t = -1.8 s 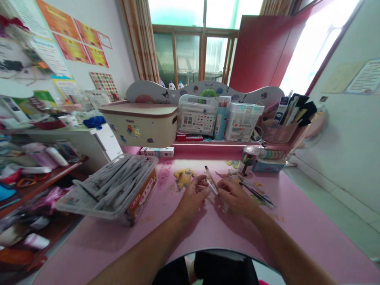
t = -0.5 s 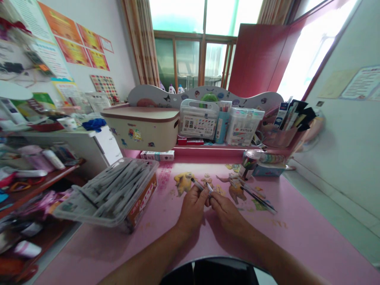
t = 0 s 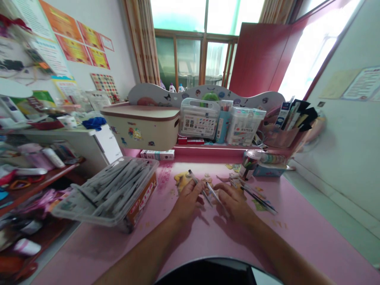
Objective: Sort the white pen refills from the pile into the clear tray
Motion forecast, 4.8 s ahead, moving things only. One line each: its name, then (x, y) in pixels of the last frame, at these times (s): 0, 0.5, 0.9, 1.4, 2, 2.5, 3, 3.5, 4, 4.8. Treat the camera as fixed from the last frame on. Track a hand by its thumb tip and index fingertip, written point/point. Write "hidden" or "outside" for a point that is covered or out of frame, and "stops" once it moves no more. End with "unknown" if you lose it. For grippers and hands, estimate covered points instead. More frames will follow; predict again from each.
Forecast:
translucent white gel pen: (199, 187) (201, 213) (201, 188) (200, 189) (199, 187) (199, 187) (200, 188) (197, 186) (184, 184) (204, 199)
left hand: (206, 182)/(206, 188) (216, 199)/(217, 196) (209, 188)/(210, 185) (206, 184)/(209, 186) (204, 182)/(208, 185) (205, 183)/(208, 185) (205, 183)/(208, 186) (202, 182)/(204, 187) (187, 181)/(189, 176) (211, 194)/(209, 195)

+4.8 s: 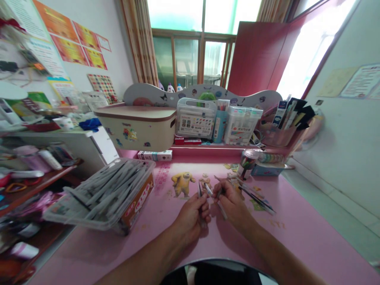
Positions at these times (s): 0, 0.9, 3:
right hand: (220, 198)/(216, 191) (213, 198)/(204, 188) (213, 215)/(208, 178)

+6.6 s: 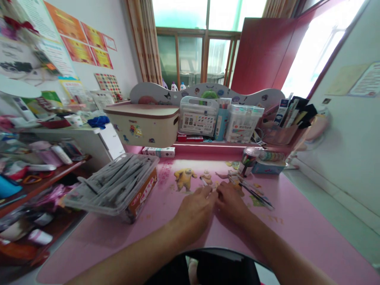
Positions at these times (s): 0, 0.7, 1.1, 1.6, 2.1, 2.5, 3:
translucent white gel pen: (214, 191) (211, 188) (209, 177) (206, 192) (201, 188) (200, 189) (207, 198)
left hand: (207, 203)/(216, 198) (201, 193)/(203, 192) (195, 183)/(196, 177) (212, 188)/(210, 193) unknown
right hand: (216, 196)/(217, 200) (217, 185)/(213, 185) (213, 190)/(212, 191) (209, 199)/(208, 201) (205, 194)/(197, 197) (209, 189)/(204, 190) (215, 184)/(220, 197)

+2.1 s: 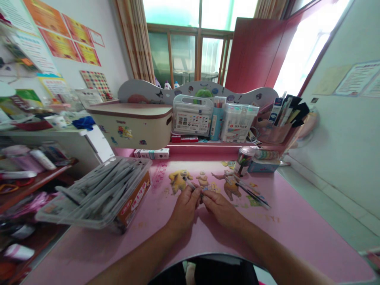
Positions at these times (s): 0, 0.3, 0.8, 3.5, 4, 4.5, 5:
translucent white gel pen: (197, 191) (195, 192) (203, 201) (195, 188) (192, 186) (179, 187) (194, 202)
right hand: (201, 197)/(193, 201) (206, 191)/(200, 193) (212, 186)/(216, 199) unknown

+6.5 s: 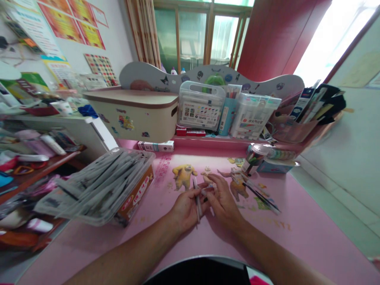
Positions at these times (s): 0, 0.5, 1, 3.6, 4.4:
translucent white gel pen: (198, 199) (187, 178) (121, 154) hidden hidden
bunch of pens and refills: (262, 196) (262, 196) (262, 196) (241, 187) (229, 188)
left hand: (202, 190)/(205, 185) (192, 187)/(197, 185) (109, 158)/(114, 155) (239, 185)/(246, 177) (225, 197)/(229, 180)
right hand: (210, 192)/(207, 178) (217, 187)/(215, 177) (217, 190)/(213, 182) (243, 185)/(239, 176) (231, 193)/(231, 178)

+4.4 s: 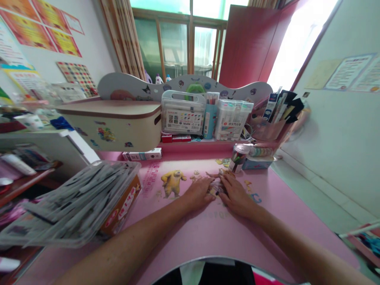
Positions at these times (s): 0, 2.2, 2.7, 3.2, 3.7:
clear plastic tray of pens: (80, 206) (95, 206) (152, 196) stops
bunch of pens and refills: (217, 188) hidden (206, 210) stops
thin black pen refill: hidden hidden (101, 173) (116, 170) (123, 165)
right hand: (221, 193)/(219, 179) (143, 166)/(136, 163) (177, 160)/(176, 155) (187, 165)/(187, 160) (193, 165)/(191, 160)

